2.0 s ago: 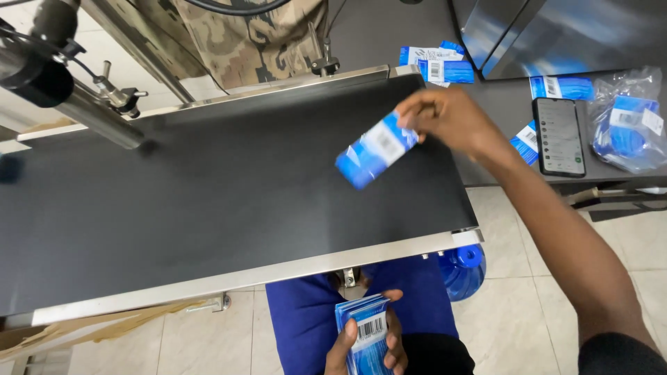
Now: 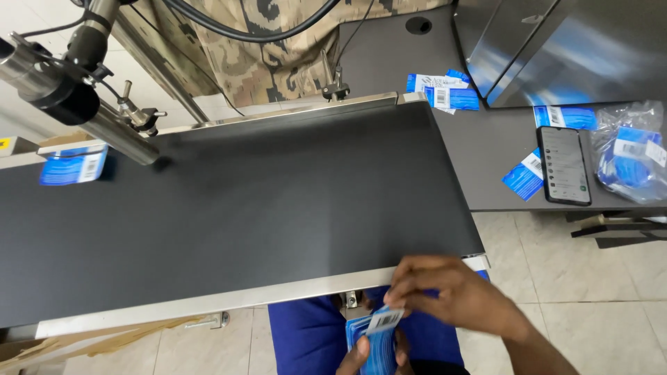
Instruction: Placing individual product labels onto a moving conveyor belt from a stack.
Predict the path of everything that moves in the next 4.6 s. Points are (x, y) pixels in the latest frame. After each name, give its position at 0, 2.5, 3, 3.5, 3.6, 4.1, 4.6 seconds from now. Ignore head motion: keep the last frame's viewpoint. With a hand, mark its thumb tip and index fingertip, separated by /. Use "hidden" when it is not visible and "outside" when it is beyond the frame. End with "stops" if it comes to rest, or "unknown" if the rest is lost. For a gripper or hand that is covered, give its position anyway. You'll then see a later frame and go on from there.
stack of blue labels: (373, 349) (350, 350) (370, 356) (369, 359) (370, 359) (369, 358) (376, 362)
blue barcode label: hidden (393, 336) (386, 172) (389, 127) (389, 121) (371, 116) (371, 116)
left hand: (364, 338)/(402, 326) (352, 350)/(393, 326) (371, 357)/(404, 324) (370, 357)/(404, 325) (372, 357)/(404, 325) (371, 353)/(403, 322) (364, 339)/(405, 361)
right hand: (394, 304)/(385, 303) (399, 300)/(384, 302) (411, 146)/(402, 142) (413, 111)/(412, 104) (413, 105)/(412, 100) (408, 94)/(415, 92) (371, 345)/(352, 331)

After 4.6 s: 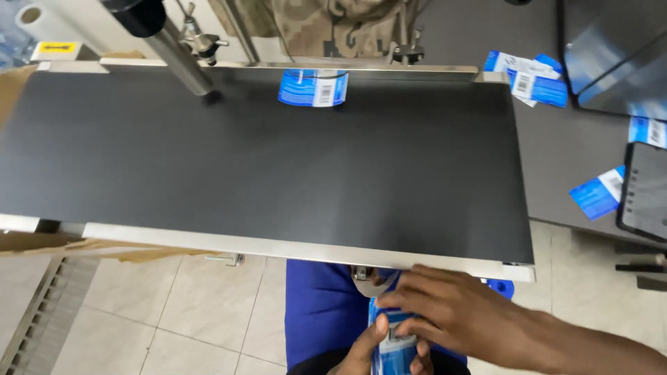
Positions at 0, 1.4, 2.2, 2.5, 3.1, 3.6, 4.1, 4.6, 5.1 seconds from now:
stack of blue labels: (392, 342) (384, 338) (385, 334) (384, 341) (380, 343) (379, 328) (379, 327) (385, 334) (380, 341)
blue barcode label: hidden (475, 101) (351, 92) (351, 92) (351, 92) hidden hidden hidden hidden
blue barcode label: hidden hidden hidden hidden (398, 307) (470, 101) (439, 93) stops
left hand: (385, 317)/(422, 348) (384, 327)/(427, 309) (378, 316)/(425, 304) (378, 317)/(409, 331) (378, 322)/(425, 308) (374, 319)/(420, 303) (373, 315)/(418, 300) (378, 315)/(405, 332) (384, 325)/(425, 309)
right hand: (396, 326)/(379, 307) (500, 93)/(506, 74) (421, 249)/(416, 231) (390, 320)/(381, 315) (409, 269)/(402, 278) (498, 92)/(500, 81) (500, 87)/(499, 83) (390, 322)/(381, 297) (407, 280)/(406, 278)

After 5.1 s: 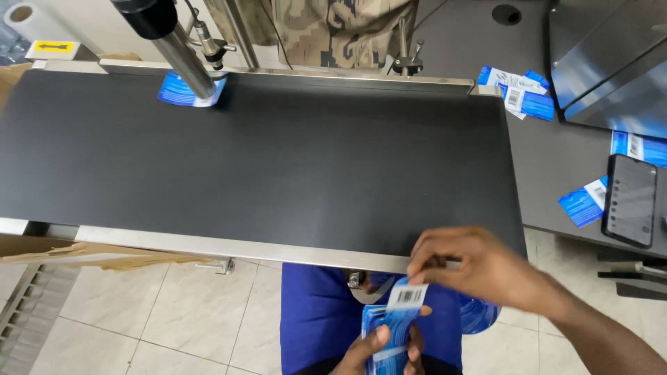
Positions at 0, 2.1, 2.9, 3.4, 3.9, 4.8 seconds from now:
stack of blue labels: (384, 344) (397, 333) (389, 330) (382, 330) (359, 328) (352, 349)
blue barcode label: (401, 312) (244, 94) hidden hidden hidden hidden
left hand: (388, 327)/(427, 312) (384, 300)/(436, 299) (392, 345)/(393, 318) unknown
right hand: (411, 281)/(411, 280) (416, 328)/(414, 296) (426, 313)/(417, 304) (424, 369)/(420, 355) (400, 341)/(400, 342) (380, 336)/(382, 329)

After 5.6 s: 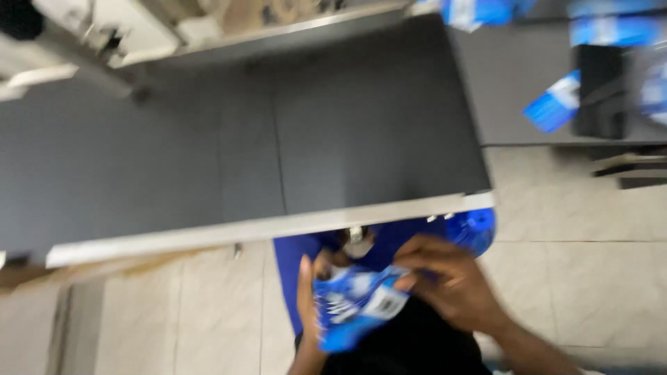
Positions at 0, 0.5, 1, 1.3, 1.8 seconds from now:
stack of blue labels: (349, 307) (369, 308) (373, 289) (370, 288) (364, 294)
blue barcode label: hidden (373, 295) (375, 280) (399, 157) (413, 25)
left hand: (301, 259)/(326, 280) (347, 273)/(419, 286) (363, 251)/(401, 255) (359, 258)/(411, 242) (345, 261)/(399, 243)
right hand: (394, 281)/(389, 274) (376, 257)/(376, 257) (387, 242)/(390, 237) (420, 130)/(423, 122) (442, 7)/outside

